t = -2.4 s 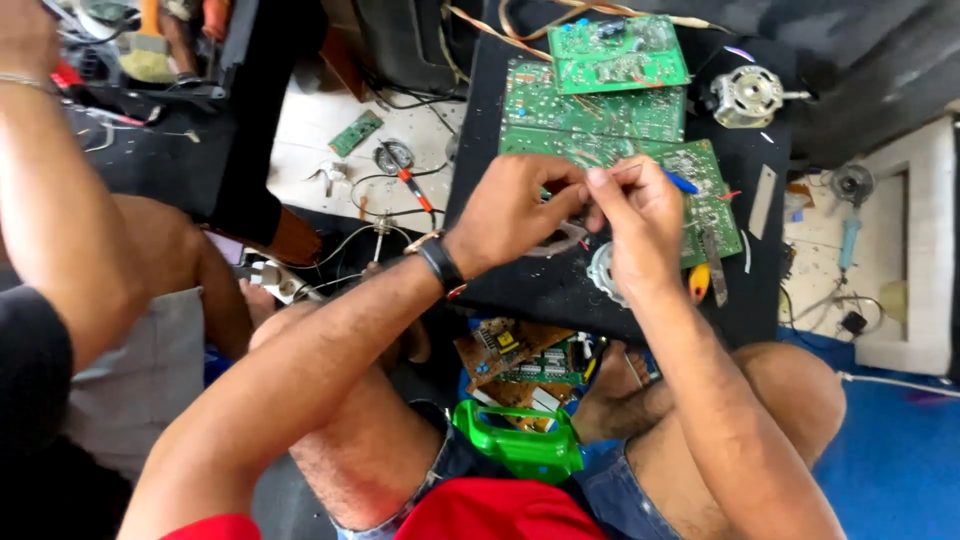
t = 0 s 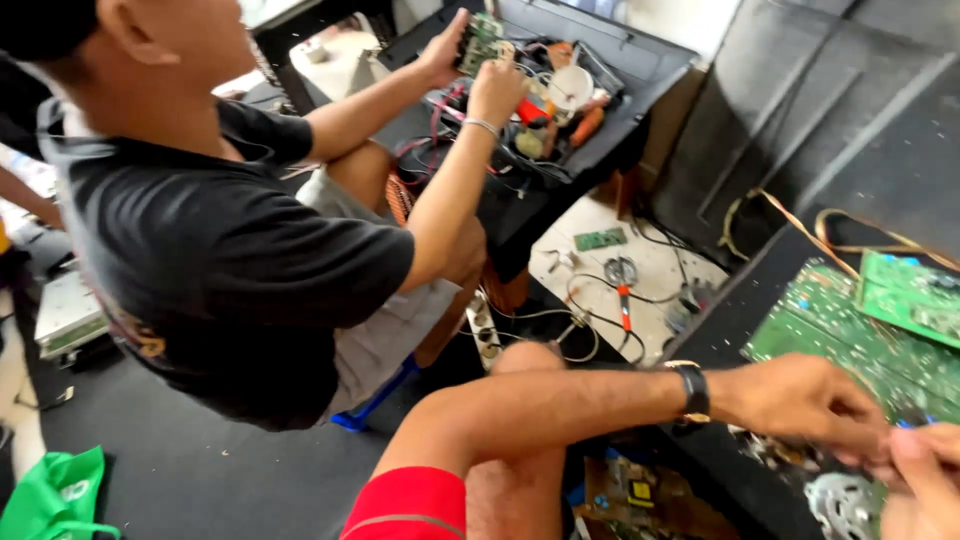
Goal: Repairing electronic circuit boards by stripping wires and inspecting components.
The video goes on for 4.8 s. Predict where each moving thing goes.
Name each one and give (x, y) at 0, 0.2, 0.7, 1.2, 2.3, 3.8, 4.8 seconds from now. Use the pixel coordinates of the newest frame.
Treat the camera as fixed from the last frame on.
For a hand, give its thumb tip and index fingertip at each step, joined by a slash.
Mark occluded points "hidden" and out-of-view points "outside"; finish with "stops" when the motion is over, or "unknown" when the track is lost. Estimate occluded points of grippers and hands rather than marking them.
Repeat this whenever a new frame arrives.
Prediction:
short white cable piece: hidden hidden (913, 446) (900, 413) (874, 445) (820, 394) (833, 399)
left hand: (883, 447)/(873, 459) (878, 431)/(848, 445) (909, 451)/(900, 468) (902, 436)/(876, 435) (852, 442)/(837, 438) (791, 386)/(784, 378) (801, 383)/(797, 378)
right hand: (906, 435)/(912, 441) (892, 427)/(896, 446) (892, 450)/(900, 434) (898, 417)/(897, 436) outside outside outside

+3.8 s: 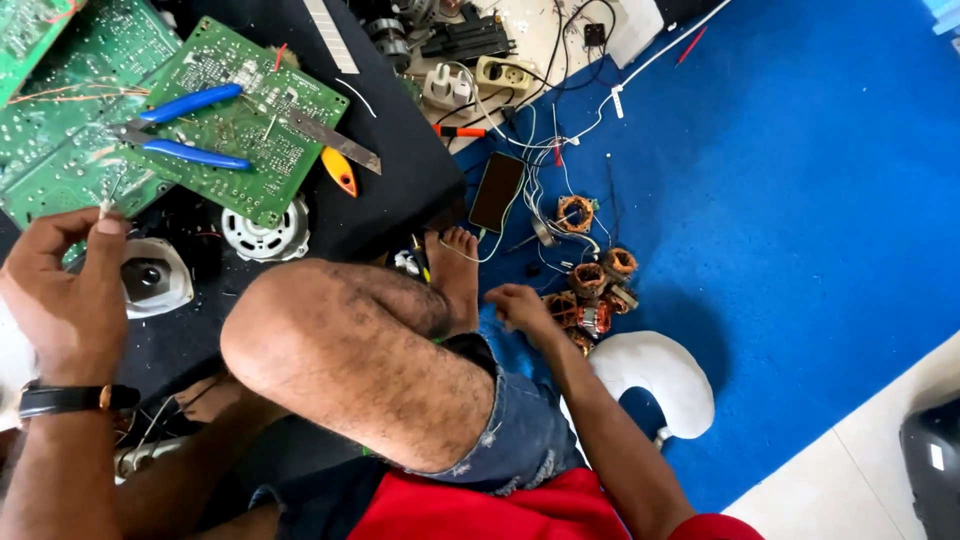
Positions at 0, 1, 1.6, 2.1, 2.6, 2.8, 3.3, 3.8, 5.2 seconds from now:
blue-handled wire cutters: (168, 129) (168, 129) (168, 129) (168, 129) (168, 129) (168, 129) (168, 129) (168, 129) (305, 29)
short white cable piece: (108, 198) (117, 188) (104, 176) (106, 172) (102, 189) stops
thin copper wire: hidden (639, 295) (711, 299) (751, 340) (835, 423) (532, 317) (525, 277) (471, 302) (47, 137)
left hand: (111, 216)/(106, 216) (104, 206)/(103, 204) (95, 205)/(100, 198) (94, 201)/(90, 186) unknown
right hand: (496, 295)/(489, 301) (658, 296)/(659, 315) (794, 333)/(772, 328) (937, 339)/(919, 314) (866, 194)/(777, 248) (522, 254)/(533, 286) (563, 196)/(556, 234) (548, 270)/(542, 265) outside

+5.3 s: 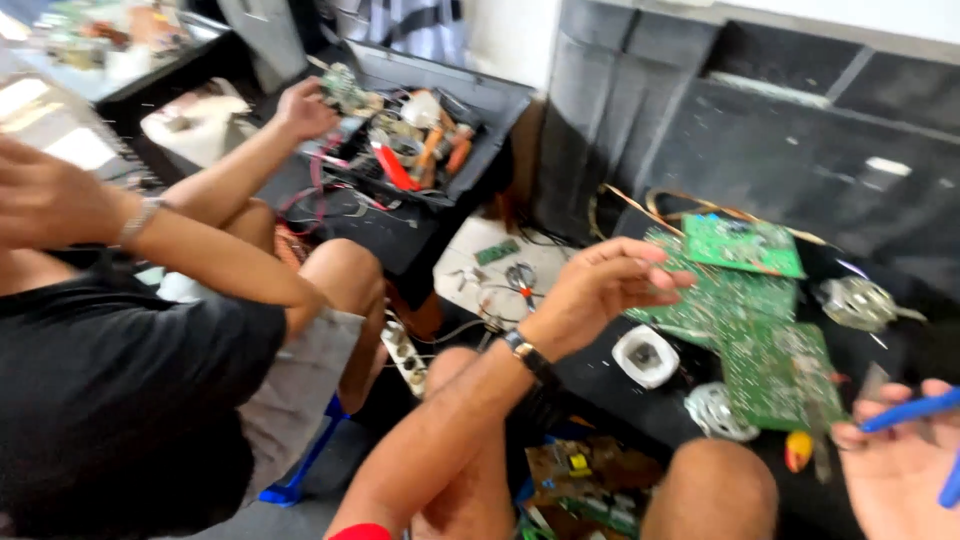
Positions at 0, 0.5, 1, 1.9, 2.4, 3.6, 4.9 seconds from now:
blue-handled wire cutters: (918, 428) outside (740, 509) (736, 513) (726, 516) (729, 524) (734, 521)
thin copper wire: (755, 326) (752, 384) (748, 378) (752, 391) (751, 392) (744, 394) (744, 396)
left hand: (648, 270)/(659, 262) (674, 270)/(685, 267) (673, 267)/(685, 268) (670, 271)/(681, 272) (670, 270)/(679, 271) (661, 270)/(671, 269) (659, 270)/(668, 269)
right hand: (948, 437)/(927, 390) outside/(709, 509) (755, 522)/(736, 463) (742, 524)/(727, 469) (732, 525)/(715, 475) (733, 523)/(707, 474) (737, 524)/(702, 480)

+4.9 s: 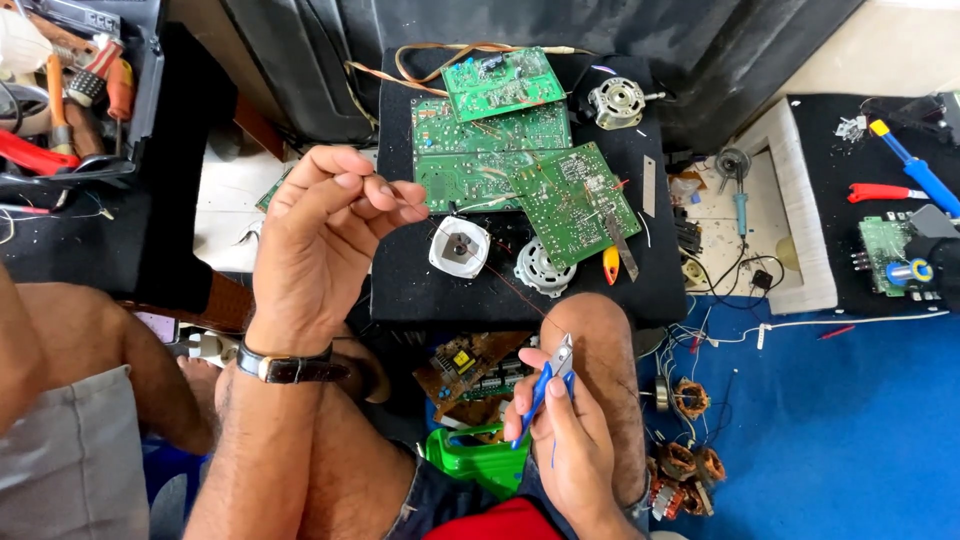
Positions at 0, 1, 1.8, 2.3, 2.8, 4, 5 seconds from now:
blue-handled wire cutters: (550, 384) (686, 304) (624, 242) stops
thin copper wire: (502, 280) (442, 307) (445, 307) (477, 198) (483, 218) (514, 201) hidden
left hand: (355, 179)/(362, 173) (367, 174)/(379, 170) (396, 180)/(415, 170) (437, 232)/(444, 241) (454, 232)/(456, 254) (483, 175)/(497, 210) (534, 229)/(524, 257)
right hand: (556, 381)/(522, 354) (671, 297)/(678, 281) (501, 200)/(467, 210) (514, 158)/(505, 171) (510, 208)/(500, 212) (530, 174)/(527, 175) (603, 143)/(588, 138)

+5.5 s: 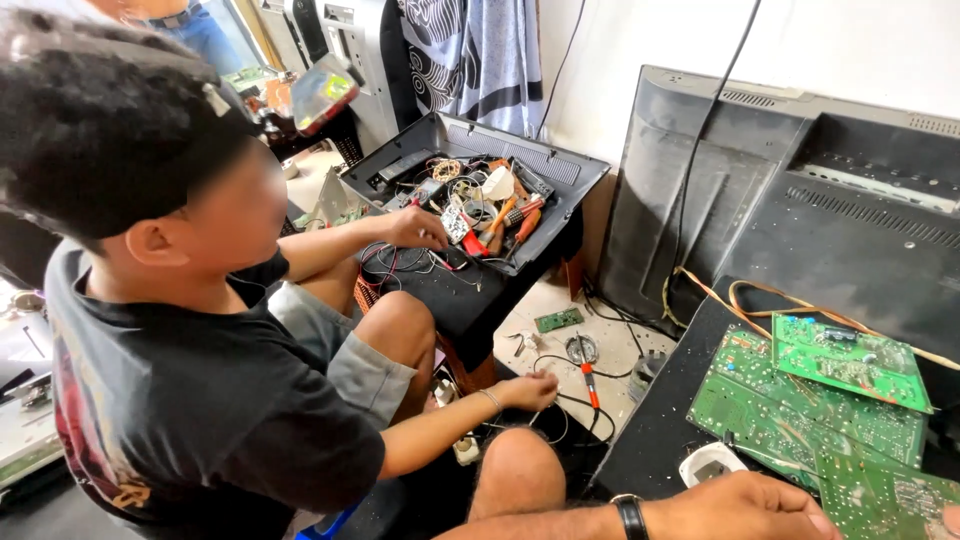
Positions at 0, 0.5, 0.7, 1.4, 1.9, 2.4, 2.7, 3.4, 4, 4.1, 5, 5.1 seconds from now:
thin copper wire: hidden hidden (898, 506) (851, 512) (892, 511) (896, 514) (898, 516) (848, 512) (829, 519) (836, 516) (871, 521) (869, 518)
left hand: (825, 518)/outside (807, 511)/(813, 534) (793, 484)/(786, 503) (759, 474)/(756, 496) (752, 469)/(755, 488) (875, 539)/outside (849, 519)/outside (787, 442)/(787, 462) (777, 429)/(796, 475) (768, 421)/(780, 469) (819, 513)/(816, 519) (819, 498)/(812, 509)

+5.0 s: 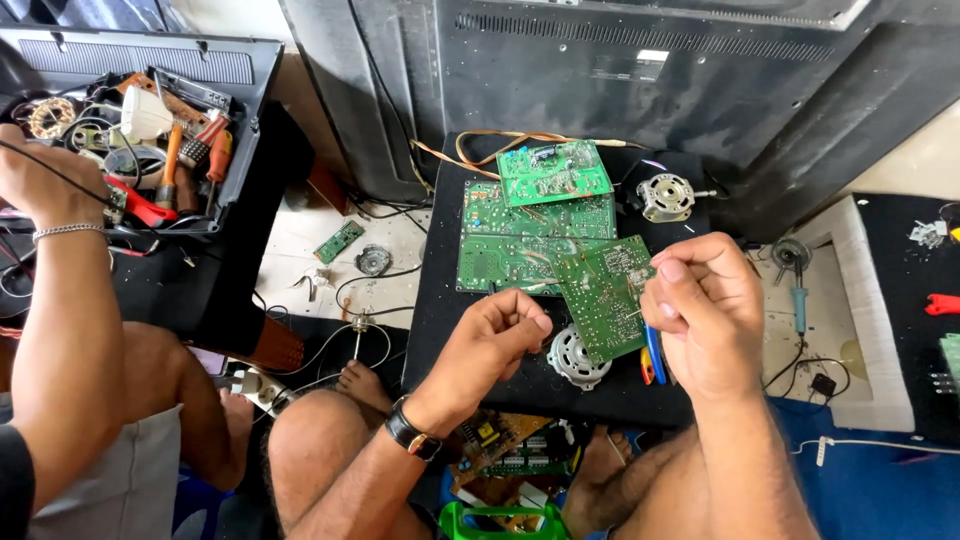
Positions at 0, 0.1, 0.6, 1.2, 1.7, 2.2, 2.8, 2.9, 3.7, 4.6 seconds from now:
thin copper wire: (578, 315) (576, 313) (590, 280) (602, 258) (522, 293) (520, 293) (544, 281) (543, 289) hidden hidden
left hand: (548, 327)/(548, 333) (544, 317)/(542, 327) (498, 284)/(494, 296) (461, 278)/(459, 295) (398, 257)/(404, 280) (424, 271)/(420, 289) (452, 302)/(451, 319) (469, 308)/(465, 326) (555, 353)/(538, 364) (534, 349)/(529, 343)
right hand: (664, 267)/(658, 263) (662, 267)/(656, 262) (690, 255)/(691, 256) (754, 222)/(753, 225) (599, 299)/(591, 288) (602, 295)/(600, 299) (643, 255)/(643, 252) (617, 265)/(626, 241) (547, 288)/(529, 279) (721, 239)/(710, 225)

